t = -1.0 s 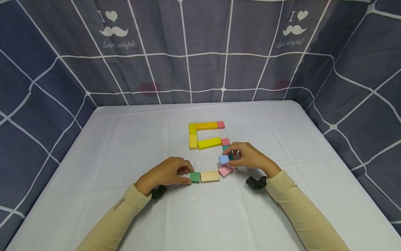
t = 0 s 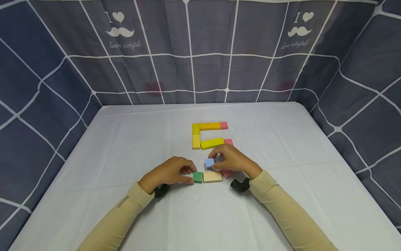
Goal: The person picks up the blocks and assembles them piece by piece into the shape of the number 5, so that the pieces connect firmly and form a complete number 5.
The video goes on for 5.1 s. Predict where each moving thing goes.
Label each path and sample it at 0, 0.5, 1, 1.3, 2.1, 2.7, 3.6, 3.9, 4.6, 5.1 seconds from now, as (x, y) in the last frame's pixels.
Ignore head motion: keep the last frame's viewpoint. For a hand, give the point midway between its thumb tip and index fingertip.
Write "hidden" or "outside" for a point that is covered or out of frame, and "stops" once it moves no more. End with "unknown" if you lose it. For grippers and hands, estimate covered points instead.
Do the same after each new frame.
light blue cube block: (209, 163) (208, 164) (209, 164) (209, 164) (209, 164) (209, 164) (209, 164) (210, 164) (199, 163) (188, 166)
left hand: (192, 180) (192, 181) (192, 181) (192, 181) (192, 181) (193, 181) (203, 167) (205, 168) (194, 166) (183, 169)
right hand: (209, 165) (208, 166) (211, 162) (219, 160) (235, 158) (236, 165) stops

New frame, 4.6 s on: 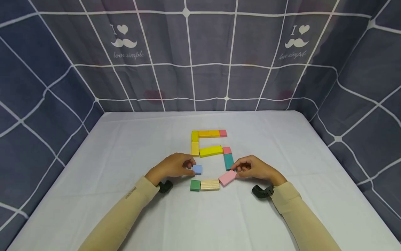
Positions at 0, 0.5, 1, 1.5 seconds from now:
light blue cube block: (197, 169) (186, 173) (185, 178) (186, 179)
left hand: (192, 173) (181, 175) (181, 180) (182, 181)

